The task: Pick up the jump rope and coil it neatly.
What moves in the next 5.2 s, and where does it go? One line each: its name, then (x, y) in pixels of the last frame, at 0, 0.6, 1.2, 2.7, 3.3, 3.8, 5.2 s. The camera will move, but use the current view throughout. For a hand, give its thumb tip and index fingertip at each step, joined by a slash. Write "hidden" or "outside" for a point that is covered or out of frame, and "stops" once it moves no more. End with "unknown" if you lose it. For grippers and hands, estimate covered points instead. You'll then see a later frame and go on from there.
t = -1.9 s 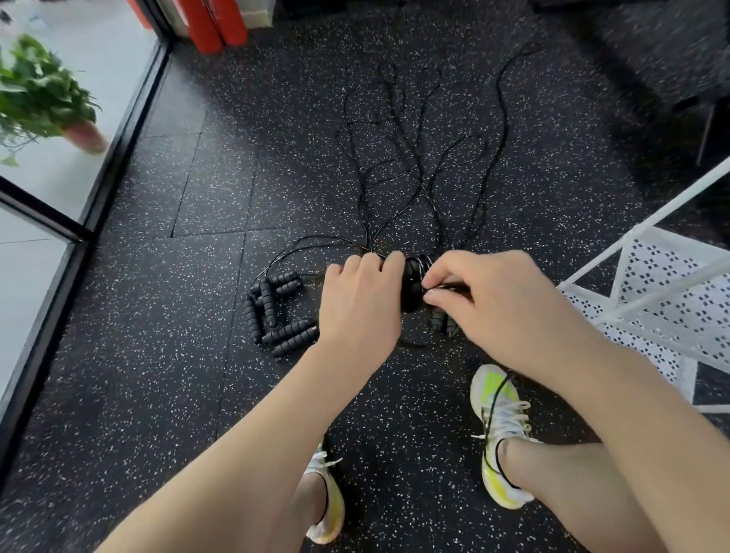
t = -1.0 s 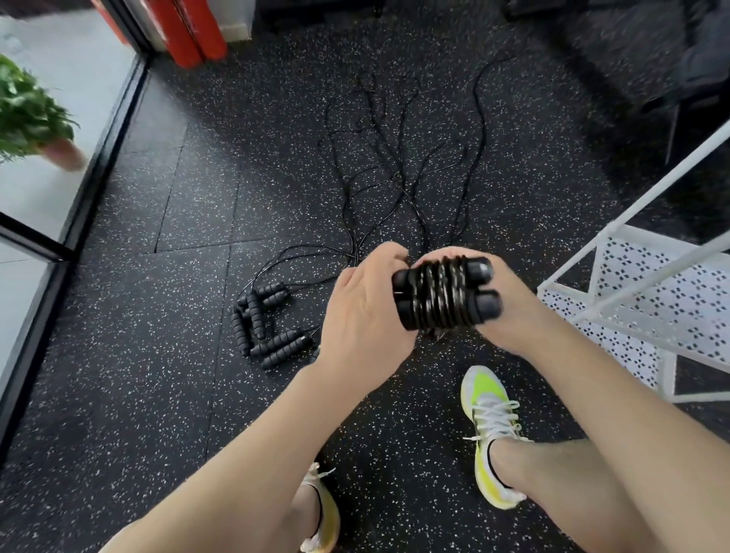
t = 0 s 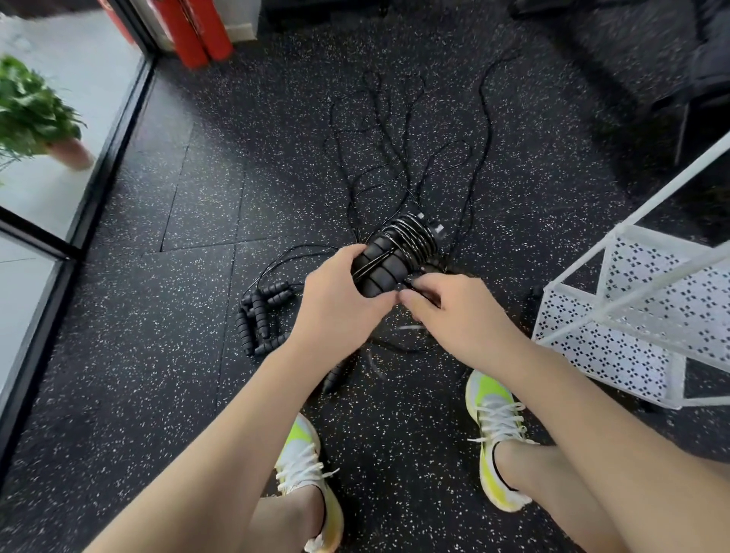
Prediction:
black jump rope with foam handles: (390, 258) (398, 291) (432, 326) (403, 276) (450, 324) (464, 283) (400, 245)
left hand: (395, 292)/(379, 248) (383, 324)/(386, 264) (394, 347)/(422, 292) (385, 306)/(390, 251) (415, 347)/(442, 284) (432, 338)/(436, 255) (402, 297)/(386, 254)
right hand: (404, 289)/(414, 313) (409, 304)/(415, 289) (436, 286)/(437, 276) (412, 287)/(407, 279) (443, 290)/(443, 280) (430, 275)/(434, 270) (402, 280)/(394, 283)

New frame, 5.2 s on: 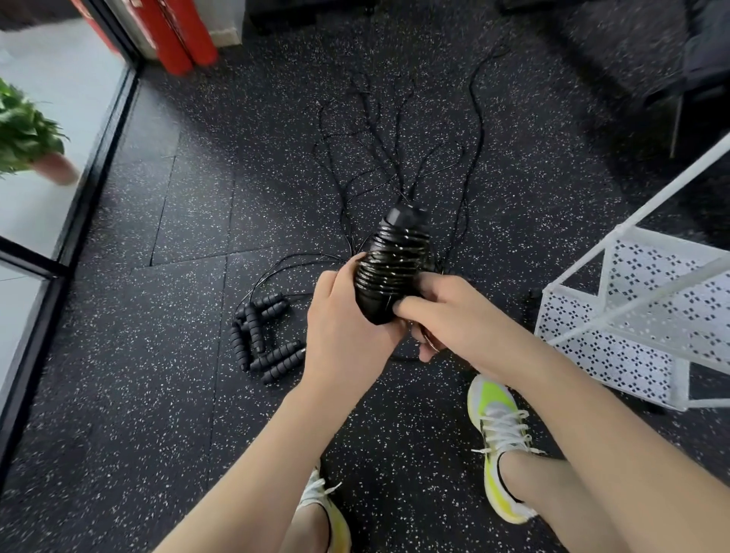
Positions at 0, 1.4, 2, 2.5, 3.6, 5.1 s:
black jump rope with foam handles: (391, 265) (393, 260) (397, 254) (394, 262) (394, 264) (395, 285)
left hand: (395, 319)/(377, 274) (393, 309)/(370, 245) (380, 317)/(357, 250) (379, 319)/(357, 258) (376, 322)/(357, 258) (409, 338)/(390, 279)
right hand: (395, 303)/(386, 307) (405, 281)/(401, 265) (403, 278)/(396, 259) (389, 293)/(377, 278) (392, 290)/(388, 265) (398, 303)/(383, 289)

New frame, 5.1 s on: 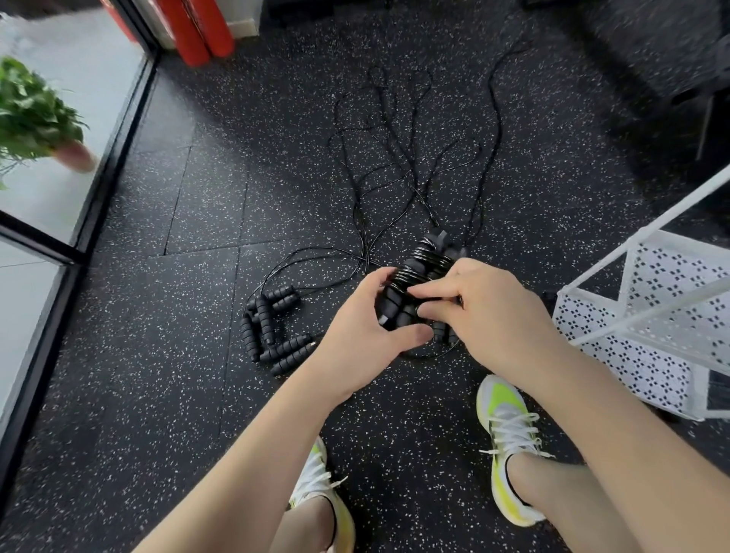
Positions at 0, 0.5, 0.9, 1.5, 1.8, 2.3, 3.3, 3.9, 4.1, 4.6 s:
black jump rope with foam handles: (415, 280) (412, 276) (416, 286) (416, 290) (410, 286) (420, 309) (413, 287) (404, 289) (405, 281) (404, 276)
left hand: (428, 335)/(410, 274) (418, 324)/(402, 264) (417, 337)/(403, 275) (418, 335)/(402, 269) (411, 327)/(397, 266) (429, 342)/(418, 282) (414, 323)/(403, 271) (411, 316)/(397, 270) (407, 308)/(406, 279) (392, 288)/(406, 284)
right hand: (418, 299)/(402, 284) (426, 296)/(423, 285) (421, 317)/(421, 307) (416, 322)/(419, 310) (408, 304)/(415, 307) (432, 318)/(435, 311) (421, 313)/(414, 297) (410, 307)/(427, 308) (409, 301)/(424, 306) (408, 306)/(420, 296)

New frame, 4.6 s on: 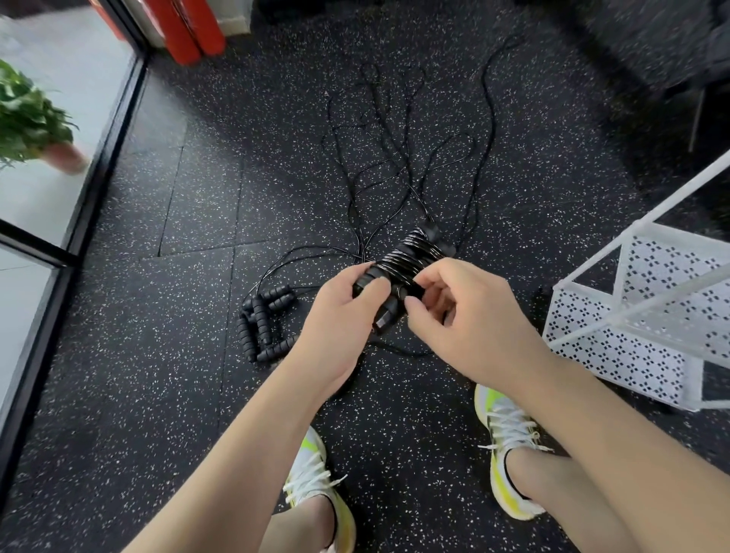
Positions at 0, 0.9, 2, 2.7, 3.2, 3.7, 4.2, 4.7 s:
black jump rope with foam handles: (399, 274) (405, 262) (400, 251) (410, 254) (398, 268) (407, 246) (414, 247) (415, 245)
left hand: (387, 286)/(401, 281) (393, 272)/(387, 251) (382, 267)/(374, 239) (395, 272)/(391, 246) (389, 272)/(384, 251) (394, 257)/(387, 242) (395, 267)/(391, 240) (397, 263)/(393, 234)
right hand: (403, 303)/(416, 293) (417, 280)/(427, 268) (412, 274)/(410, 255) (432, 265)/(427, 252) (410, 290)/(416, 274) (420, 276)/(424, 247) (424, 285)/(434, 266) (429, 275)/(426, 253)

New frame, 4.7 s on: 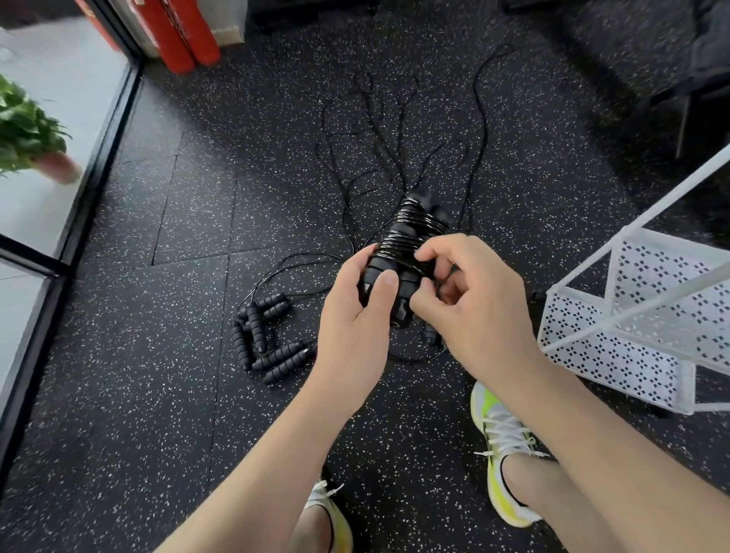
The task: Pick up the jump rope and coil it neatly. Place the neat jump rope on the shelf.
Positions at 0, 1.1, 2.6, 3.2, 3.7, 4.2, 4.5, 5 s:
black jump rope with foam handles: (404, 257) (487, 264) outside outside outside hidden hidden hidden
left hand: (388, 273)/(384, 244) (455, 273)/(445, 245) outside outside outside (344, 361)/(353, 342) (323, 377)/(327, 363) (340, 378)/(324, 365)
right hand: (420, 284)/(416, 263) (511, 242)/(512, 254) outside outside outside (417, 386)/(413, 384) (370, 385)/(368, 386) (365, 385)/(362, 383)

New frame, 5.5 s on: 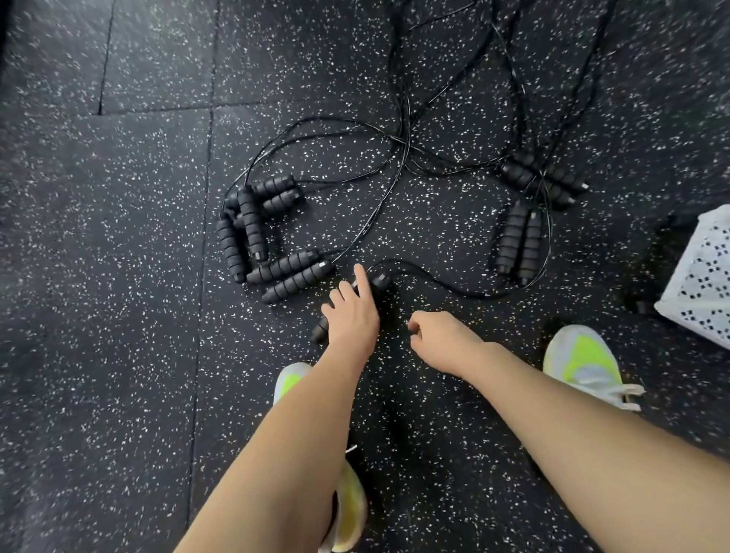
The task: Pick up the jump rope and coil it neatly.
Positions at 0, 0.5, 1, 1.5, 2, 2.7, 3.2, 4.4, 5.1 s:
black jump rope with foam handles: (354, 303) (389, 313) (383, 314) (524, 325) hidden hidden hidden hidden hidden
left hand: (358, 306)/(350, 267) (397, 328)/(352, 290) (385, 328)/(366, 299) (455, 346)/(456, 228) unknown
right hand: (416, 332)/(410, 326) (449, 339)/(442, 333) (437, 339)/(433, 333) (546, 331)/(570, 204) unknown

